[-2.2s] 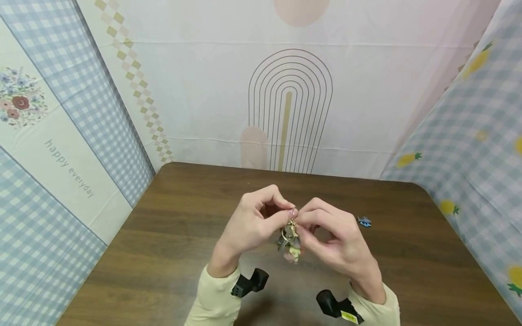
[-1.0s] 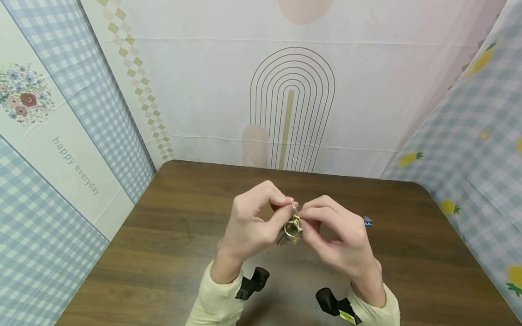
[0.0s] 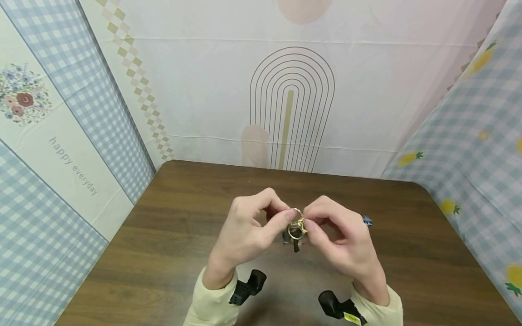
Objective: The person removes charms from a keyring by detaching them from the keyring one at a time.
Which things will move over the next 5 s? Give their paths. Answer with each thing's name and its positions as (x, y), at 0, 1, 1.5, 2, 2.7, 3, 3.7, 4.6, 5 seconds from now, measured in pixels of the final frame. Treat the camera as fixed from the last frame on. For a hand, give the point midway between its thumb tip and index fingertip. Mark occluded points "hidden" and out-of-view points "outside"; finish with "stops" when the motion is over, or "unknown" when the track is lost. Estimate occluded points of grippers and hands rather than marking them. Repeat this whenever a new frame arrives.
left hand: (294, 216) (303, 215) (299, 217) (299, 221) (295, 219) (295, 214) (298, 207) (291, 211) (294, 204)

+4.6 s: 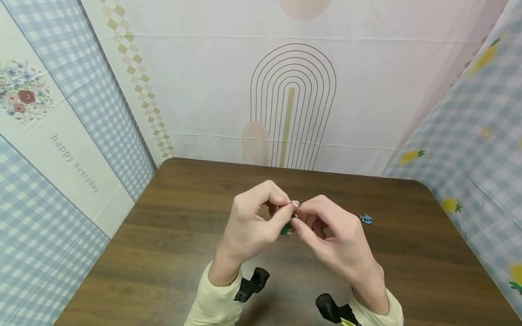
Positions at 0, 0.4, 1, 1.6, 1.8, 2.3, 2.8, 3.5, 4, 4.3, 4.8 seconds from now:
keyring with silver key and green charm: (290, 220) (294, 221) (295, 234) (297, 235) (296, 236) (299, 233) stops
pastel figurine charm with gold clasp: hidden hidden (297, 251) (303, 243) (304, 245) (308, 236) hidden hidden hidden hidden hidden
left hand: (291, 209) (294, 203) (295, 216) (295, 220) (297, 218) (302, 215) stops
right hand: (298, 221) (303, 220) (302, 231) (306, 233) (308, 230) (309, 226) stops

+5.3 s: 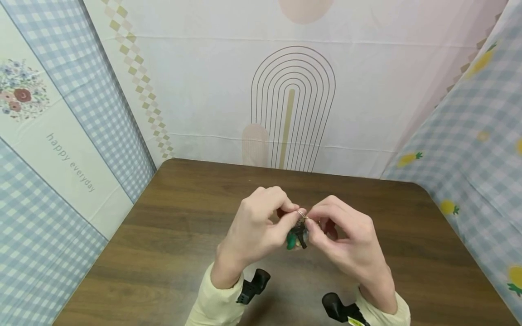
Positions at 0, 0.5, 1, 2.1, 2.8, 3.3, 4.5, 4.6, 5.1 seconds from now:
keyring with silver key and green charm: (297, 232) (298, 225) (285, 212) (287, 211) (288, 212) (289, 215) (296, 217) stops
pastel figurine charm with gold clasp: (300, 243) (303, 226) (305, 216) (318, 214) (326, 210) (327, 211) (327, 211) (327, 211) hidden
left hand: (297, 214) (296, 208) (291, 192) (292, 195) (293, 197) (294, 198) (305, 205) stops
right hand: (311, 223) (311, 220) (312, 204) (327, 203) (334, 211) (334, 206) (331, 199) (328, 201) (314, 209)

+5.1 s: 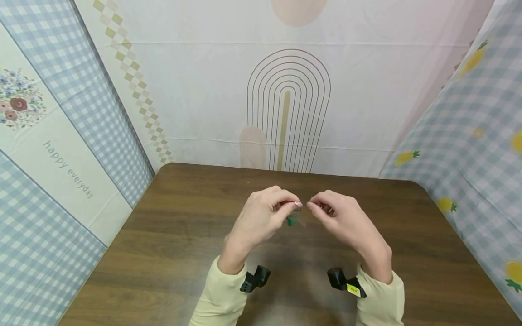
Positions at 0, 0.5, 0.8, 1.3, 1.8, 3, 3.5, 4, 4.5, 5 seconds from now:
keyring with silver key and green charm: (294, 217) (292, 219) (292, 218) (294, 218) (297, 222) (301, 223) (306, 222) (307, 218) (305, 219) (303, 223)
right hand: (311, 208) (297, 217) (298, 221) (303, 212) (311, 212) (314, 216) (319, 218) (318, 220) (310, 221) (310, 229)

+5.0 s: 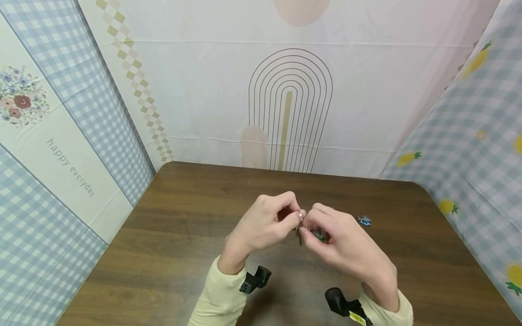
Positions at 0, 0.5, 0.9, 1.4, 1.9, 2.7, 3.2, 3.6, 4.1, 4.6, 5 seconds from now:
keyring with silver key and green charm: (301, 228) (303, 231) (304, 230) (301, 227) (304, 227) (305, 228) (304, 229) (304, 225) (306, 219) stops
right hand: (308, 235) (309, 232) (309, 232) (307, 231) (309, 231) (310, 228) (308, 230) (310, 226) (312, 223) (311, 221) unknown

